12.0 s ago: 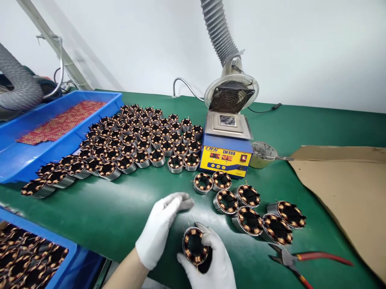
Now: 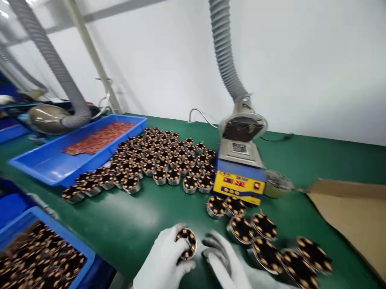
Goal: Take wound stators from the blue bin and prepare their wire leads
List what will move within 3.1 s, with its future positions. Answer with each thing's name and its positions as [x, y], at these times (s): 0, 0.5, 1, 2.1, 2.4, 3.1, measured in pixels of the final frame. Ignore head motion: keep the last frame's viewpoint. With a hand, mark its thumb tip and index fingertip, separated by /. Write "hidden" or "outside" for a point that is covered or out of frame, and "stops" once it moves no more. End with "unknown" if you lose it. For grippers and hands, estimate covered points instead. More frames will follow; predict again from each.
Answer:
copper-wound metal stator: [185, 243] [200, 259] [223, 282] [234, 287] outside [222, 276]
right hand: [215, 249]/[210, 233] [289, 278]/[282, 287] [231, 278]/[214, 262] [246, 270]/[221, 260] unknown

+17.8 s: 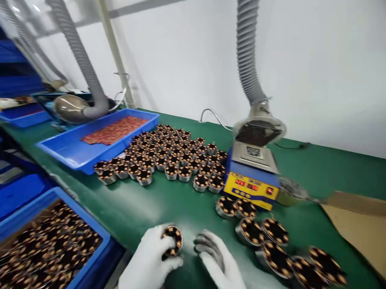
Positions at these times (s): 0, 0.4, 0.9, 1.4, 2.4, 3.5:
copper-wound metal stator: [172, 241] [223, 286] outside [235, 278] [243, 284] [226, 271]
left hand: [173, 259]/[175, 250] outside outside [219, 235]/[221, 251] [229, 250]/[229, 253] [223, 248]/[220, 230]
right hand: [205, 248]/[201, 235] [234, 271]/[235, 284] outside/[223, 262] [245, 271]/[222, 257] [258, 275]/[229, 268] [209, 272]/[225, 263]

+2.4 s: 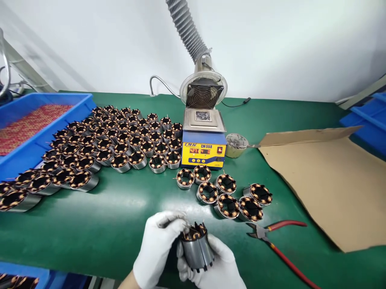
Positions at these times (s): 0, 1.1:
copper-wound metal stator: [197, 246] [186, 239]
left hand: [185, 221]/[185, 224] [179, 222]/[177, 205]
right hand: [208, 233]/[184, 239] [176, 243]/[187, 231]

